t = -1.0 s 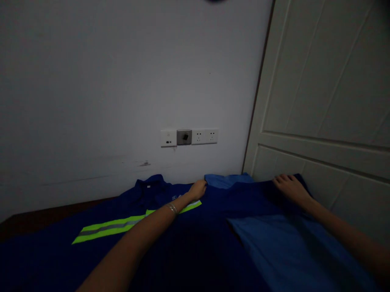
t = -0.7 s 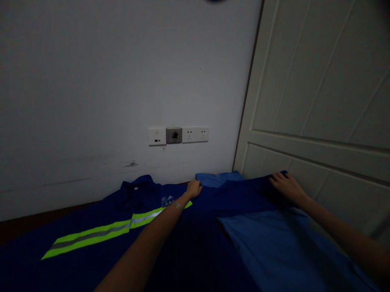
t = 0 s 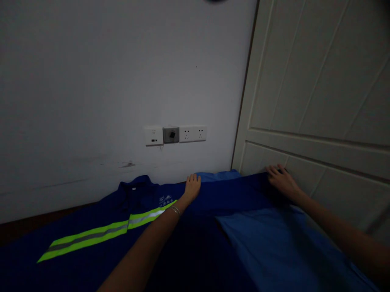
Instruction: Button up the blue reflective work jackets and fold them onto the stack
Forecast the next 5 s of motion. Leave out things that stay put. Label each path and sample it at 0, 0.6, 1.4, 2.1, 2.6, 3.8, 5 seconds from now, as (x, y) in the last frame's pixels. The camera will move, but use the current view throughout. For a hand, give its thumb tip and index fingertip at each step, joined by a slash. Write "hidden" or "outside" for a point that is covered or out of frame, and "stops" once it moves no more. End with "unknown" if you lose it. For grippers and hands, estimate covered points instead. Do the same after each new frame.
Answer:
dark blue reflective work jacket: (152, 251) (148, 267) (148, 267) (148, 267) (148, 267) (147, 256) (145, 256)
left hand: (197, 183)/(199, 178) (180, 193)/(178, 187) (163, 242)/(165, 224) outside/(125, 268) unknown
right hand: (273, 179)/(268, 180) (221, 207)/(221, 196) (194, 230)/(198, 212) (198, 231)/(199, 213) unknown

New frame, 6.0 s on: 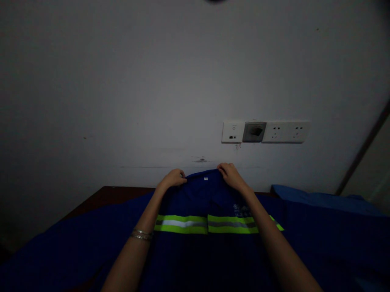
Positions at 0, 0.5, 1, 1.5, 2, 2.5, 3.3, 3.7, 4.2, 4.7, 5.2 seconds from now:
left hand: (185, 182)/(185, 179) (183, 176)/(185, 176) (182, 177)/(184, 177) (182, 176)/(185, 176) (184, 180)/(184, 179) (220, 200)/(216, 201) (213, 190)/(207, 186) (188, 176)/(186, 178) (187, 177)/(187, 177) (188, 183)/(188, 182) (184, 184)/(185, 188)
right hand: (219, 170)/(217, 170) (218, 177)/(216, 174) (224, 179)/(221, 172) (217, 181)/(218, 177) (220, 178)/(217, 178) (219, 174)/(216, 174) (221, 170)/(218, 169) (219, 172)/(218, 171) (222, 176)/(222, 177) (220, 180)/(222, 179) (223, 178)/(224, 178)

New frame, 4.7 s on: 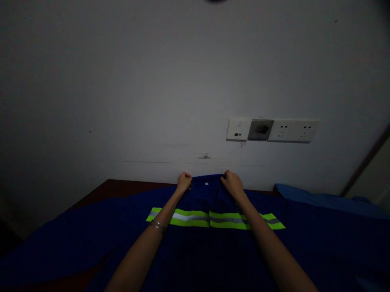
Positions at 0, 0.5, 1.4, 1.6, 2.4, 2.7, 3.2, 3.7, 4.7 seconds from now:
dark blue reflective work jacket: (209, 247) (209, 246) (208, 247) (206, 247) (207, 256) (208, 265) stops
left hand: (191, 179)/(190, 178) (187, 180)/(188, 183) (193, 173)/(191, 171) (194, 176)/(192, 173) (203, 208)/(208, 208) (198, 220)/(205, 216) (214, 232)/(214, 211) (208, 238)/(213, 218) unknown
right hand: (223, 177)/(225, 176) (226, 175)/(227, 175) (225, 173)/(227, 172) (224, 176)/(226, 174) (224, 210)/(215, 207) (228, 219)/(217, 209) (220, 233)/(214, 215) (223, 235)/(216, 217) (215, 238)/(215, 216)

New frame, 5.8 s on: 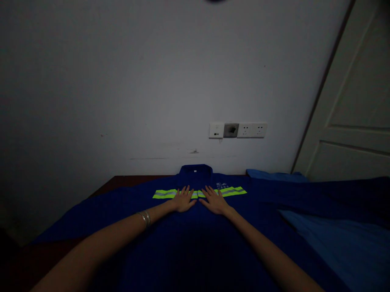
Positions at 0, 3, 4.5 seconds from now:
dark blue reflective work jacket: (199, 231) (183, 234) (185, 231)
left hand: (197, 201)/(194, 190) (58, 214)/(44, 218) (99, 215)/(102, 215)

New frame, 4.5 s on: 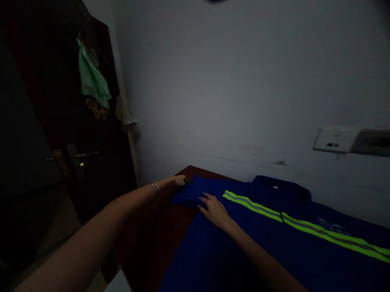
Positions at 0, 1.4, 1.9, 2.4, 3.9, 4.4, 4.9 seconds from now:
dark blue reflective work jacket: (259, 247) (275, 261) (276, 258) (280, 263) (265, 252) (265, 250) (272, 258)
left hand: (186, 188)/(188, 189) (299, 167)/(296, 169) (231, 161)/(228, 161) (229, 182)/(225, 184) (215, 210)/(215, 205) (206, 208)/(210, 208) (222, 200)/(227, 197)
right hand: (200, 206)/(199, 199) (288, 178)/(292, 183) outside outside (245, 191)/(246, 191) (251, 192)/(248, 191) (247, 229)/(240, 211)

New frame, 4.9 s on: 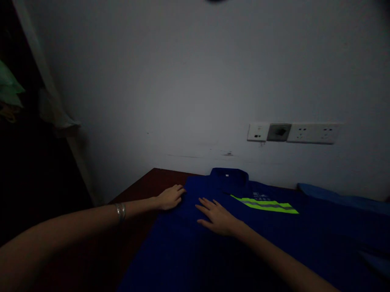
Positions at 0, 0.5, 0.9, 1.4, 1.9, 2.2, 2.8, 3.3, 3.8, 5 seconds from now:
dark blue reflective work jacket: (225, 235) (225, 235) (225, 235) (225, 235) (238, 228) (237, 228) (238, 230) (240, 236) (227, 235) (231, 237)
left hand: (180, 200)/(186, 196) (189, 214)/(192, 200) (217, 205)/(219, 191) (309, 225)/(304, 216) (303, 209)/(298, 203) (303, 210)/(298, 204) (295, 199)/(297, 201) (240, 155)/(249, 167) (172, 197)/(170, 201) (184, 221)/(177, 223)
right hand: (200, 222)/(196, 206) (211, 234)/(204, 217) unknown

